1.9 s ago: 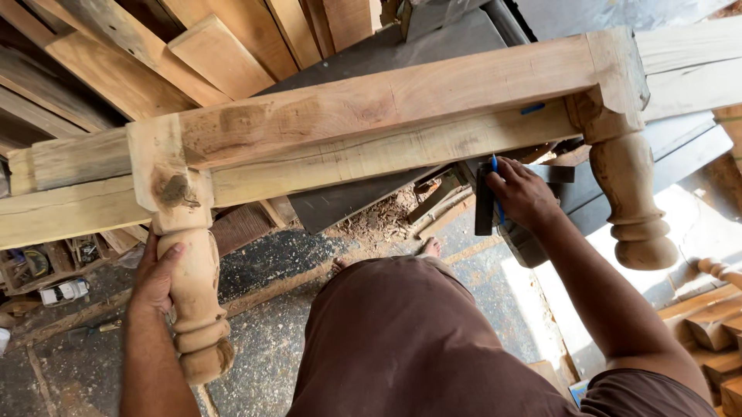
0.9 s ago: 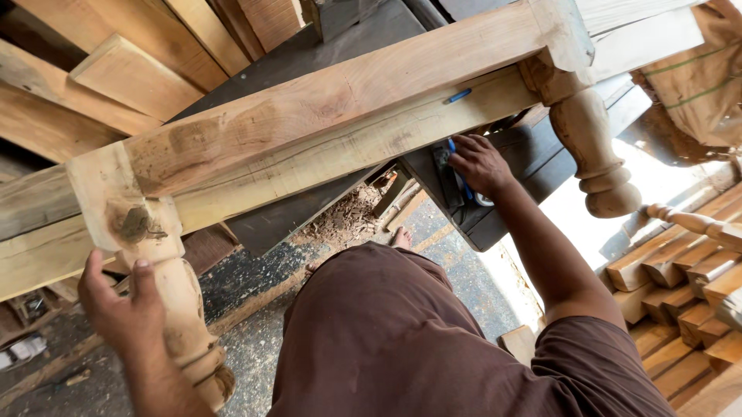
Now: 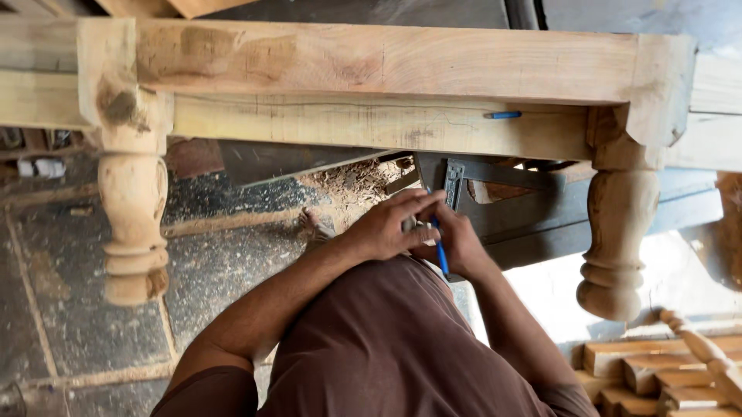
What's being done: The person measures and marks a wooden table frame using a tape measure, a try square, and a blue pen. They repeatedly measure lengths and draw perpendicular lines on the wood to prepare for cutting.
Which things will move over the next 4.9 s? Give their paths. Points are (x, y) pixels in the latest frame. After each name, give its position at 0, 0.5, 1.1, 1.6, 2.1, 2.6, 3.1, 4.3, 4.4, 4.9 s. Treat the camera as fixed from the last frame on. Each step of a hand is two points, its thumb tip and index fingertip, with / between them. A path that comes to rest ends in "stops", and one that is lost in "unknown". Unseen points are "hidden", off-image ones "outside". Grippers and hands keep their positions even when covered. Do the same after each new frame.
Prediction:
blue pen: (439, 241) (413, 231) (492, 67) outside (392, 11) outside (547, 24) (589, 15) (587, 21) (578, 29)
round white and blue tape measure: (420, 229) (367, 244) (386, 280) (360, 189) (386, 141) (480, 137) (519, 149) (535, 153) stops
left hand: (427, 237)/(434, 197) (384, 259)/(371, 220) (391, 237)/(395, 238) (350, 143)/(342, 139) (368, 97)/(362, 97) (455, 91)/(451, 91) (510, 102)/(503, 113) (520, 110)/(518, 117) stops
right hand: (418, 247)/(427, 221) (389, 246)/(393, 233) (454, 78)/(457, 73) outside (366, 13)/(365, 13) outside (523, 34)/(525, 26) (552, 48)/(542, 45) (549, 56)/(541, 49) (547, 61)/(536, 50)

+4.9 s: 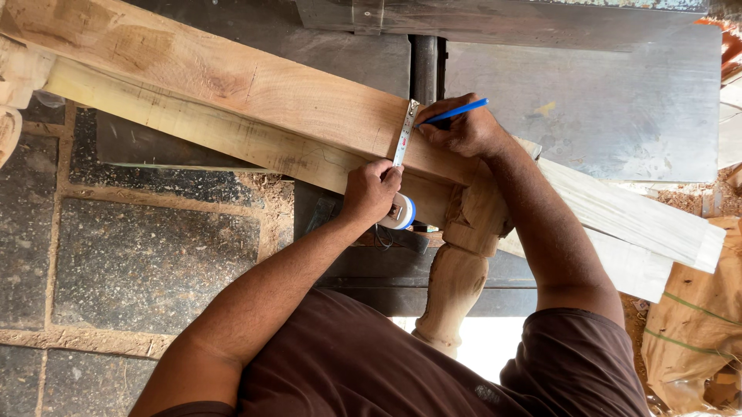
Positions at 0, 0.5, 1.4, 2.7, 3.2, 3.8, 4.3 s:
blue pen: (453, 112) (459, 102) (320, 4) outside outside outside outside
round white and blue tape measure: (399, 211) (401, 211) (116, 102) (135, 112) (133, 114) (133, 116) (127, 117)
left hand: (400, 169)/(401, 176) (403, 168)/(402, 174) (101, 46)/(111, 56) (118, 62)/(125, 71) (118, 64)/(122, 69) stops
right hand: (425, 132)/(418, 119) (435, 128)/(426, 120) (296, 39)/(289, 28) (136, 15)/(130, 10) (138, 16)/(129, 11) (140, 16)/(131, 13) (142, 10)/(134, 7)

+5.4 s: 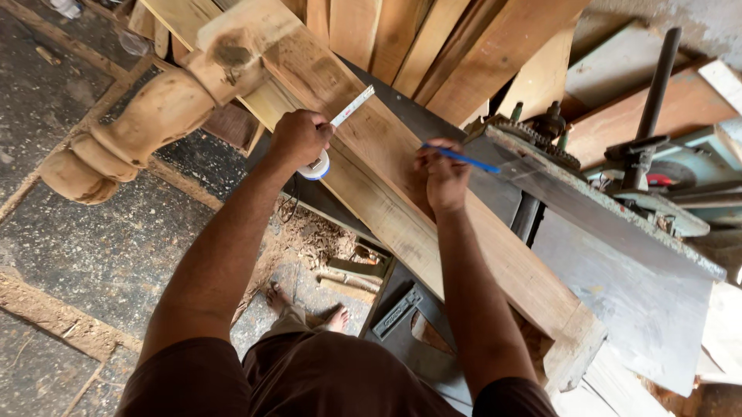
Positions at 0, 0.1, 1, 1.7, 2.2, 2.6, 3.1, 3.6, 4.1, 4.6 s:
blue pen: (463, 159) (502, 169) (499, 207) (504, 207) (499, 208) (411, 113) (379, 97) stops
round white and blue tape measure: (313, 164) (326, 180) (384, 243) (310, 155) (307, 160) (311, 160) (309, 161) stops
left hand: (336, 127)/(333, 135) (349, 143)/(346, 150) (401, 206)/(395, 209) (331, 116)/(326, 121) (328, 125)/(324, 129) (332, 120)/(327, 122) (328, 125)/(328, 129) stops
right hand: (442, 150)/(439, 144) (489, 158)/(483, 151) (472, 190)/(471, 185) (476, 192)/(475, 187) (467, 191)/(466, 186) (379, 122)/(375, 113) (354, 114)/(351, 110) stops

